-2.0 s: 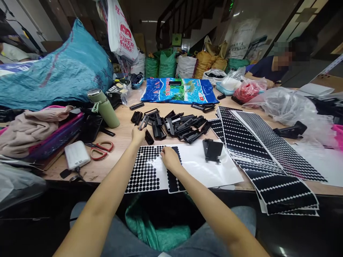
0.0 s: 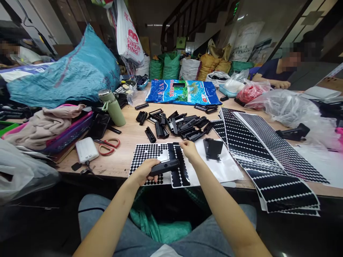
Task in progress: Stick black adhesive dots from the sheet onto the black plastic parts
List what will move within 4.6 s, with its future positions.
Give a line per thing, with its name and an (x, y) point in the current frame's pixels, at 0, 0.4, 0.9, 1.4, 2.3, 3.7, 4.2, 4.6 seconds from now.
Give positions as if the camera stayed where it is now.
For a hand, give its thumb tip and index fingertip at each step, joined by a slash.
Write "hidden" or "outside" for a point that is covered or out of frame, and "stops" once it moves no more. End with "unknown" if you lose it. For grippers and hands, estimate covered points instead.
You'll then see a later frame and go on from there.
black plastic part: (164, 167) (166, 169) (167, 172) (165, 174) hidden hidden hidden hidden
black plastic part: (150, 135) (150, 135) (150, 135) (150, 135) (146, 139) (164, 169) (160, 165) (161, 168)
left hand: (162, 160)/(159, 166) (163, 162)/(160, 167) (165, 164)/(162, 169) (164, 166)/(162, 172) (145, 140)/(146, 142) (161, 164)/(162, 165) (155, 160)/(158, 159) (156, 162)/(160, 162)
right hand: (180, 143)/(180, 146) (181, 163)/(183, 167) (182, 165)/(184, 171) (182, 167)/(186, 168) (159, 155)/(159, 154) (178, 148)/(179, 147) (176, 157)/(178, 161) (176, 161)/(179, 166)

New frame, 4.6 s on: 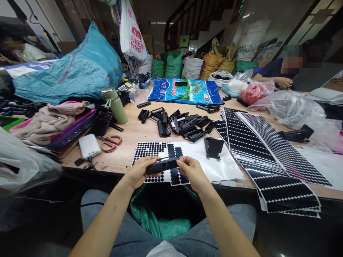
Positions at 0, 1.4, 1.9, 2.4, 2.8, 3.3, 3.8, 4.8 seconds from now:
black plastic part: (161, 128) (163, 126) (155, 131) (159, 150) (161, 154) (161, 157) (163, 160) (169, 157)
left hand: (158, 159)/(161, 159) (170, 130)/(163, 127) (159, 133)/(156, 132) (164, 144)/(165, 146) (167, 147)/(167, 149) (167, 150)/(166, 153) stops
right hand: (177, 159)/(180, 164) (173, 154)/(174, 154) (165, 150)/(164, 151) (169, 147)/(169, 150) (171, 151)/(171, 154) (172, 152)/(170, 154) (172, 153)/(171, 155) (181, 155)/(179, 154)

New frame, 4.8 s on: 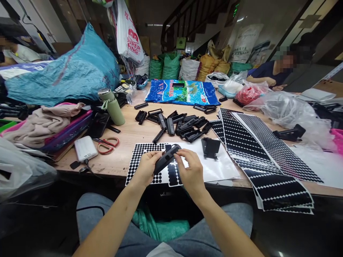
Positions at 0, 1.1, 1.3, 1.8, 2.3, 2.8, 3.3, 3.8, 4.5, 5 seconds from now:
black plastic part: (166, 158) (175, 164) (175, 163) (175, 162) (174, 164) (174, 169) (174, 174) (169, 175) (168, 172) (165, 171)
left hand: (165, 152)/(166, 154) (173, 158)/(173, 160) (173, 160)/(173, 161) (170, 161)/(171, 162) (171, 163)/(171, 163) (176, 168)/(179, 163) (176, 172)/(183, 171) (173, 165)/(171, 158) (168, 167)/(166, 162) (165, 165)/(164, 161)
right hand: (178, 156)/(176, 155) (181, 168)/(179, 165) (179, 167)/(176, 168) (177, 169)/(174, 170) (177, 169)/(177, 176) (182, 165)/(179, 163) (179, 165)/(180, 167) (180, 168)/(180, 173) (178, 147)/(180, 146) (177, 148)/(178, 147)

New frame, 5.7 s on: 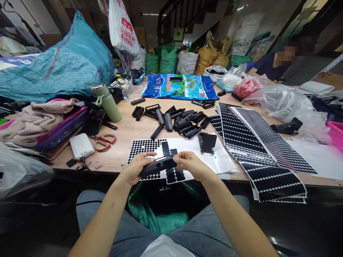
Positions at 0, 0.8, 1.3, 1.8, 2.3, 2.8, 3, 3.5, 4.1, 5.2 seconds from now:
black plastic part: (158, 131) (158, 131) (158, 131) (158, 131) (158, 131) (165, 149) (166, 157) (167, 164) (169, 165) (132, 170)
left hand: (157, 159)/(158, 154) (158, 160)/(158, 155) (158, 161)/(158, 155) (158, 160)/(156, 155) (167, 153)/(163, 146) (160, 145)/(165, 148) (162, 153)/(164, 156) (165, 159)/(164, 162) (168, 160)/(166, 165) (136, 162)/(140, 164)
right hand: (172, 157)/(177, 161) (173, 161)/(176, 164) (175, 160)/(176, 165) (176, 160)/(179, 163) (179, 166)/(180, 171) (189, 150)/(189, 156) (184, 151)/(183, 156) (184, 157)/(184, 163) (186, 159)/(185, 162) (143, 162)/(144, 165)

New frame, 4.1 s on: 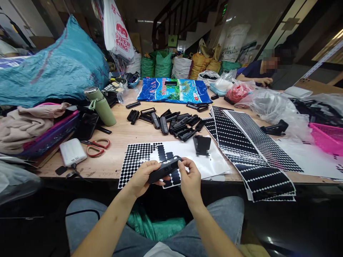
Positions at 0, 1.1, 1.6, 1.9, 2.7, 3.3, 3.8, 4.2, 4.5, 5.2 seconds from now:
black plastic part: (165, 169) (125, 176) (128, 181) hidden hidden hidden hidden hidden hidden hidden
black plastic part: (163, 125) (163, 125) (163, 125) (163, 125) (152, 124) (138, 135) (145, 158) (146, 162) (156, 169) (155, 167)
left hand: (164, 164)/(162, 169) (131, 168)/(135, 170) (135, 170)/(135, 173) (155, 187)/(154, 189) (157, 133)/(149, 123) (134, 133)/(137, 136) (148, 150)/(151, 154) (150, 154)/(151, 158) (154, 163)/(154, 167) (152, 161)/(153, 165)
right hand: (181, 163)/(180, 166) (139, 167)/(140, 170) (141, 170)/(142, 174) (166, 156)/(169, 156) (176, 158)/(176, 158) (155, 147)/(154, 150) (155, 152)/(155, 156) (157, 155)/(157, 156) (162, 144)/(166, 142) (159, 141)/(160, 144)

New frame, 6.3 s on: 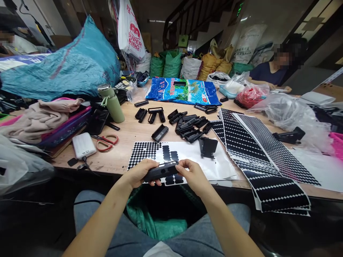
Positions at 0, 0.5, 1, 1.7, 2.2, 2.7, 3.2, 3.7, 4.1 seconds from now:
black plastic part: (160, 133) (160, 133) (162, 131) (162, 152) (163, 153) (162, 148) (161, 148) (165, 144) (166, 151)
left hand: (161, 164)/(161, 171) (170, 178)/(165, 184) (164, 138)/(159, 131) (165, 159)/(168, 150) (167, 161)/(170, 152) (161, 153)/(162, 144) (159, 154)/(158, 142) (161, 135)/(167, 139) (168, 144)/(171, 145)
right hand: (177, 165)/(179, 169) (186, 160)/(192, 158) (159, 160)/(158, 160) (168, 151)/(168, 154) (170, 154)/(170, 156) (173, 153)/(177, 151) (175, 149)/(175, 151) (171, 143)/(172, 147) (172, 150)/(173, 154)

